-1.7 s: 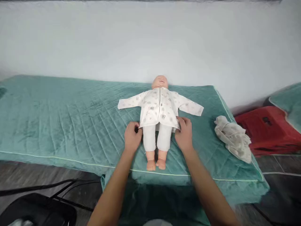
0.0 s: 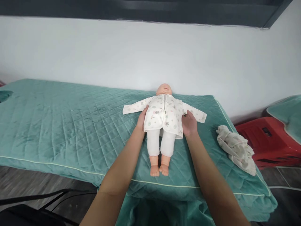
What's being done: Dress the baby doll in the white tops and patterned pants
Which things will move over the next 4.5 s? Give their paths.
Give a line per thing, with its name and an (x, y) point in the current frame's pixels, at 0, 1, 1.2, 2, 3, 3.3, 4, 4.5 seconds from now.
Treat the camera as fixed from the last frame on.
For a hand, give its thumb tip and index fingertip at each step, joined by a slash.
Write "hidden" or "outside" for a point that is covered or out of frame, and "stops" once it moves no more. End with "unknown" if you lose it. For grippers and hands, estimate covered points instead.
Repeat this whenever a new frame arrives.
baby doll: (163, 126) (166, 121) stops
left hand: (150, 106)/(157, 104) (155, 104)/(161, 104) (155, 104)/(161, 104) (139, 100)/(144, 101) (129, 102)/(128, 100) (127, 102)/(126, 101) (126, 105)/(123, 102) (145, 116)/(144, 111)
right hand: (187, 110)/(183, 109) (190, 108)/(187, 107) (190, 109)/(187, 107) (194, 109)/(193, 108) (203, 109)/(201, 106) (205, 109)/(201, 104) (207, 110)/(207, 106) (190, 113)/(193, 106)

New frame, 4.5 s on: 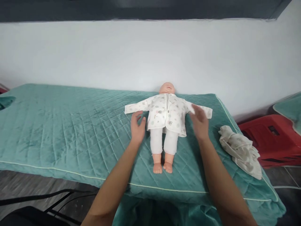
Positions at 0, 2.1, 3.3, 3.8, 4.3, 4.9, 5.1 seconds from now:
white patterned baby top: (167, 113) (185, 116) (191, 127) stops
white patterned baby pants: (240, 151) (240, 151) (240, 151) (248, 155) (193, 173) (170, 157) (157, 166)
left hand: (144, 118)/(143, 112) (149, 129)/(147, 128) (140, 130)/(138, 138) (145, 134)/(142, 142) (206, 163)/(183, 150) unknown
right hand: (191, 114)/(194, 106) (188, 136)/(189, 138) unknown

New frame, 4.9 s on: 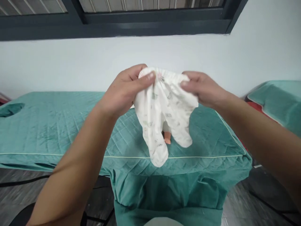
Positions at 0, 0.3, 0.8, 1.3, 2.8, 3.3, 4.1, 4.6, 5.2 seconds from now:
white patterned baby pants: (164, 110) (157, 120) (156, 120) (163, 129) (160, 148) (160, 145) (161, 133) (163, 128) (159, 126)
left hand: (157, 75)/(153, 86) (164, 76)/(162, 90) (156, 92)/(158, 96) (163, 120)/(166, 111) (169, 138)/(171, 137) (173, 133)/(175, 131) (166, 119)/(169, 114) (167, 111)/(170, 108) (162, 112)/(161, 108)
right hand: (178, 88)/(182, 91) (164, 94)/(163, 96) (160, 110)/(159, 113) unknown

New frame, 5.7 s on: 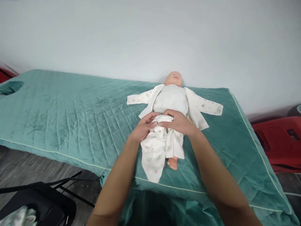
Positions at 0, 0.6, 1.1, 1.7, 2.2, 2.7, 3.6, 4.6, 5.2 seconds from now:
white patterned baby pants: (160, 143) (159, 144) (162, 136) (163, 137) (164, 141) (169, 152) (166, 157) (163, 140) (164, 140)
left hand: (158, 124)/(160, 116) (156, 119)/(156, 119) (163, 131)/(165, 119) (161, 128)/(163, 117) (160, 128)/(161, 120) (160, 150)/(165, 151) (151, 158)/(151, 163) (151, 118)/(152, 116) (154, 117)/(154, 114)
right hand: (158, 123)/(163, 120) (156, 130)/(155, 124) (165, 113)/(164, 114) (162, 123)/(159, 117) (158, 124)/(164, 123) (163, 131)/(163, 129) (162, 141)/(165, 139) (165, 132)/(164, 131) (161, 129)/(162, 122)

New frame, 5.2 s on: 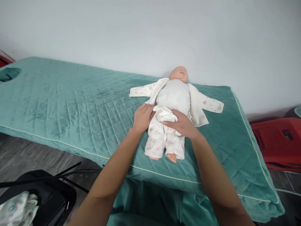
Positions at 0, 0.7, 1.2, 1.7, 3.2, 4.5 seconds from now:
left hand: (156, 110)/(156, 108) (155, 126)/(151, 133) (145, 105)/(144, 108) unknown
right hand: (162, 122)/(163, 115) (167, 118)/(170, 117) (170, 116)/(169, 115) (178, 108)/(177, 112) (176, 122)/(179, 122) (178, 117)/(179, 119)

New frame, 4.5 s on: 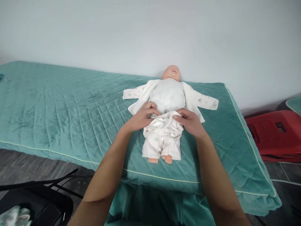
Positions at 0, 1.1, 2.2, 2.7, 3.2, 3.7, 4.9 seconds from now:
white patterned baby pants: (163, 134) (164, 128) stops
left hand: (159, 120)/(159, 120) (152, 102)/(150, 105) (148, 115)/(152, 107) (148, 116)/(150, 109) (151, 109)/(149, 107) unknown
right hand: (174, 117)/(175, 119) (186, 108)/(188, 105) (179, 109)/(182, 108) (181, 110)/(182, 109) (181, 116)/(182, 112) (179, 116)/(183, 110) (183, 111)/(184, 108)

